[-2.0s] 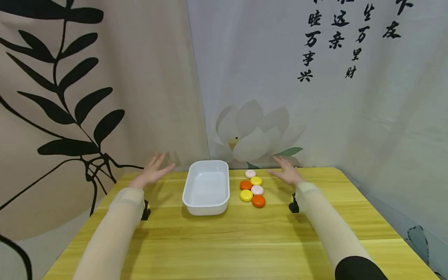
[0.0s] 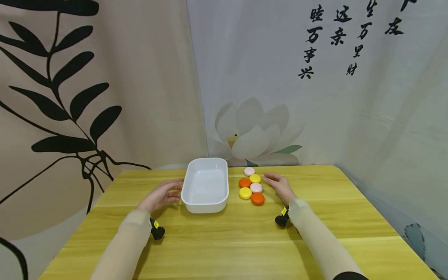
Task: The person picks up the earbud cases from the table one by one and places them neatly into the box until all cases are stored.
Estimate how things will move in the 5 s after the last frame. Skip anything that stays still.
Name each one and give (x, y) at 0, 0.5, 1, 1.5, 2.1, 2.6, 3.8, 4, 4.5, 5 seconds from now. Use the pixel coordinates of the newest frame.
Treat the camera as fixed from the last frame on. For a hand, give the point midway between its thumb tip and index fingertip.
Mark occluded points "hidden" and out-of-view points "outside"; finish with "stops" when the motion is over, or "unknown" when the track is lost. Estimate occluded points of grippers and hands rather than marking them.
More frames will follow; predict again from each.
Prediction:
right hand: (260, 176) (257, 180) (256, 181) (256, 181) (258, 180) (258, 173) (250, 176) stops

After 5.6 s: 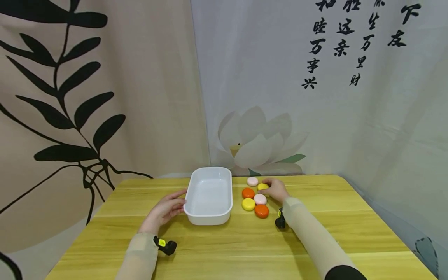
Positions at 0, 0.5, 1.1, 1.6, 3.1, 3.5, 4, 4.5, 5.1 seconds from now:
round yellow earbud case: (262, 187) (265, 187) (265, 180) (265, 176) (261, 168) (259, 169) (255, 168) (250, 168) (247, 165)
right hand: (256, 186) (257, 186) (258, 180) (259, 175) (253, 168) (252, 168) (248, 167) (243, 167) (240, 164)

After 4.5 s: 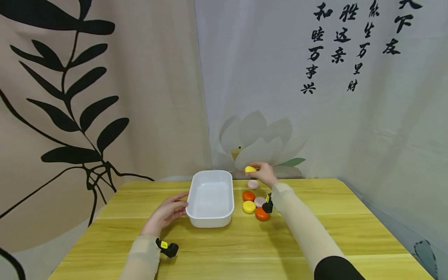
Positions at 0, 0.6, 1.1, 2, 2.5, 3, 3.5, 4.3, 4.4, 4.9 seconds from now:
round yellow earbud case: (251, 170) (248, 167) (246, 167) (238, 165) (234, 163) (232, 163) (229, 164) (224, 165) (224, 165) (220, 167)
right hand: (244, 169) (241, 167) (239, 166) (231, 164) (227, 163) (225, 163) (222, 164) (218, 165) (217, 165) (214, 167)

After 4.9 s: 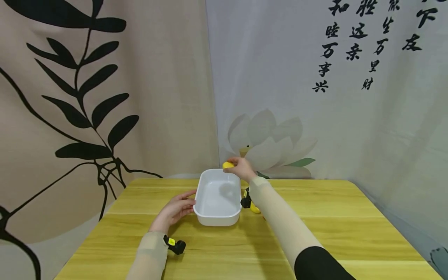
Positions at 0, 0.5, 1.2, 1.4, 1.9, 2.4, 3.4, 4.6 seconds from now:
round yellow earbud case: (228, 166) (225, 166) (221, 164) (220, 166) (219, 167) (216, 168) (214, 173) (211, 179)
right hand: (221, 166) (219, 166) (214, 165) (213, 165) (212, 166) (210, 168) (208, 172) (207, 178)

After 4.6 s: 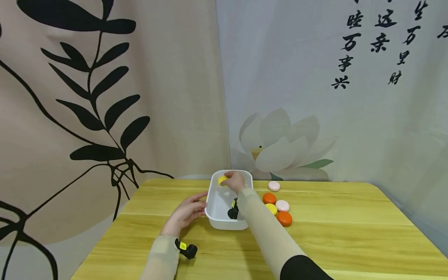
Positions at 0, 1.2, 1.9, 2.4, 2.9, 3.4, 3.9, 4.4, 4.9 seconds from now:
right hand: (219, 180) (229, 163) (268, 164) (277, 167) (280, 168) (279, 170) (279, 173) (275, 176) (273, 178)

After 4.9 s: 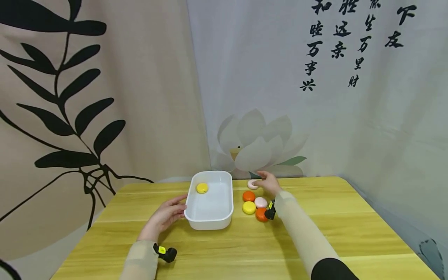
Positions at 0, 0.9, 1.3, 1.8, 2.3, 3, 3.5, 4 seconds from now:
round pale pink earbud case: (253, 184) (253, 183) (252, 184) (253, 184) (253, 183) (257, 180) (258, 178) (260, 176)

